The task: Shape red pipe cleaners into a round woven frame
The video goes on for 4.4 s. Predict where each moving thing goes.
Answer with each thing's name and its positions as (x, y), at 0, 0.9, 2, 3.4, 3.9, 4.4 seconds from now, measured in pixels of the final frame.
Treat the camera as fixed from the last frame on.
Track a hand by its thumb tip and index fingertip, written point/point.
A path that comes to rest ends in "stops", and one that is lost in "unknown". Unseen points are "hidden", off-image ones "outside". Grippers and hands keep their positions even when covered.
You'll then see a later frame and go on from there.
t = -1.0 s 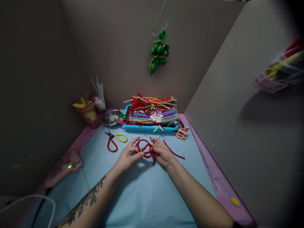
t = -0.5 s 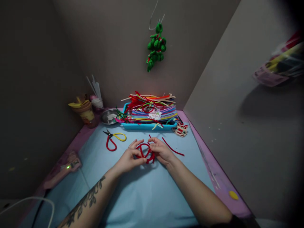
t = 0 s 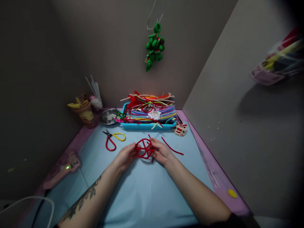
round red pipe cleaner frame: (144, 149) (136, 155) stops
left hand: (138, 143)/(140, 146) (129, 146)/(130, 144) (131, 162)/(133, 145) (128, 142)/(127, 137) (130, 143)/(131, 142) (135, 148)/(134, 150)
right hand: (150, 142)/(151, 140) (147, 148)/(146, 147) (145, 154)/(140, 148) unknown

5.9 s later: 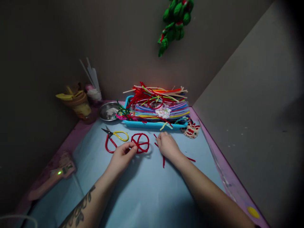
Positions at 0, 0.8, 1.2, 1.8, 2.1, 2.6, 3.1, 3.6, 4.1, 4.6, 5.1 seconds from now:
round red pipe cleaner frame: (140, 143) (145, 154) (145, 154) (144, 150) (144, 149) (143, 147) (147, 146) (145, 149) (144, 148) stops
short red pipe cleaner: (156, 137) (161, 150) (164, 158) (163, 160) (163, 160) (163, 161) (164, 161) (163, 161) stops
left hand: (138, 147)/(137, 150) (143, 155)/(145, 155) (143, 158)/(144, 159) (145, 159)/(146, 159) (144, 159)/(143, 162) (143, 159)/(143, 162) (147, 164)/(151, 161) (147, 160)/(149, 158) (146, 161)/(146, 162) (144, 160)/(145, 160) (145, 159)/(144, 160)
right hand: (158, 139)/(157, 141) (153, 157)/(151, 159) (153, 155)/(151, 157) (150, 156)/(147, 157) (149, 157)/(146, 158) (148, 157)/(146, 159) (151, 155)/(149, 157) (152, 154)/(150, 157) (147, 158)/(150, 159) (148, 158)/(149, 158) (150, 156)/(148, 157)

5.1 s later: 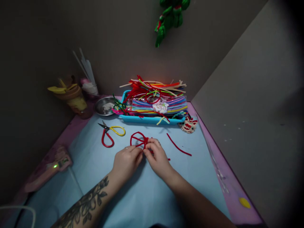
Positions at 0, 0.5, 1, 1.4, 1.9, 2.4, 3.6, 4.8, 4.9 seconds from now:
round red pipe cleaner frame: (140, 141) (140, 141) (141, 142) (141, 144) (141, 144) (140, 148) (137, 145) stops
left hand: (141, 152)/(141, 154) (141, 152)/(141, 153) (141, 153)/(142, 153) (143, 155)/(145, 157) (144, 154)/(143, 150) (140, 153)/(142, 137) (139, 147)/(134, 136) (140, 149)/(137, 137) (140, 150)/(138, 138)

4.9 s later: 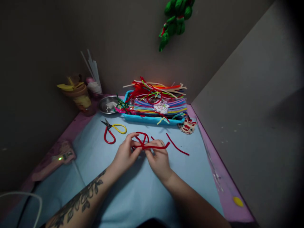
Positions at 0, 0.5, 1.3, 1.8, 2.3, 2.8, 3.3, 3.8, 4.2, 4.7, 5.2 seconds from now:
round red pipe cleaner frame: (140, 141) (139, 142) (140, 145) (139, 142) (142, 143) (142, 143) (140, 147) (144, 151) (144, 151) (142, 152) (142, 149)
short red pipe cleaner: (156, 147) (156, 139) (152, 129) (150, 129) (160, 141) (162, 143) (155, 137) (154, 142) (152, 144) (149, 146) (146, 147)
left hand: (140, 147)/(139, 135) (141, 149)/(142, 140) (142, 145)/(137, 136) (141, 143)/(135, 134) (144, 149)/(141, 140) (145, 147)/(140, 136) (143, 146)/(137, 135) (145, 151)/(141, 139) (146, 151)/(141, 140) (145, 148)/(140, 138) (144, 146)/(138, 137)
right hand: (147, 147)/(143, 148) (147, 147)/(145, 150) (146, 147)/(145, 149) (145, 148)/(141, 147) (148, 144)/(148, 143) (149, 144)/(149, 144) (162, 139)/(168, 129) (158, 142)/(152, 138) (153, 144)/(151, 142) (147, 148)/(148, 147) (149, 151)/(143, 149)

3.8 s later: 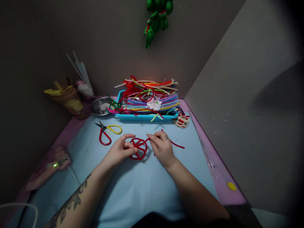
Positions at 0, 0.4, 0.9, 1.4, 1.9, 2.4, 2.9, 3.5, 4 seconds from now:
round red pipe cleaner frame: (138, 149) (139, 150) (137, 151) (136, 148) (138, 147) (134, 138) (132, 137) (132, 137) (133, 140)
short red pipe cleaner: (148, 139) (146, 142) (143, 144) (140, 145) (140, 147) (139, 147) (139, 149) (139, 142) (144, 147)
left hand: (139, 149)/(135, 138) (140, 149)/(136, 139) (139, 146)/(135, 137) (138, 144)/(133, 136) (138, 145)/(133, 136) (135, 144)/(130, 134) (133, 143)/(128, 134) (134, 145)/(133, 138) (135, 144)/(132, 136)
right hand: (152, 139)/(146, 136) (147, 141)/(145, 140) (142, 146)/(143, 145) (144, 149)/(137, 148) (143, 149)/(139, 151) (142, 149)/(139, 151) (140, 149)/(144, 146) (137, 149)/(137, 139) (140, 147)/(139, 137)

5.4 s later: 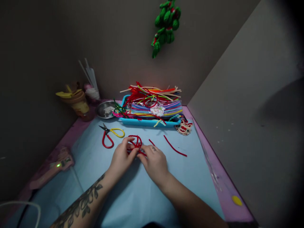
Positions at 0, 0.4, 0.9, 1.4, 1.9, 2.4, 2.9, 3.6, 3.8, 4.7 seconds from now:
right hand: (139, 154)/(139, 150) (142, 152)/(143, 152) (143, 153)/(139, 145) (140, 153)/(138, 145) (141, 153)/(137, 143) (142, 151)/(138, 146) (143, 150)/(138, 145) (144, 152)/(137, 147) stops

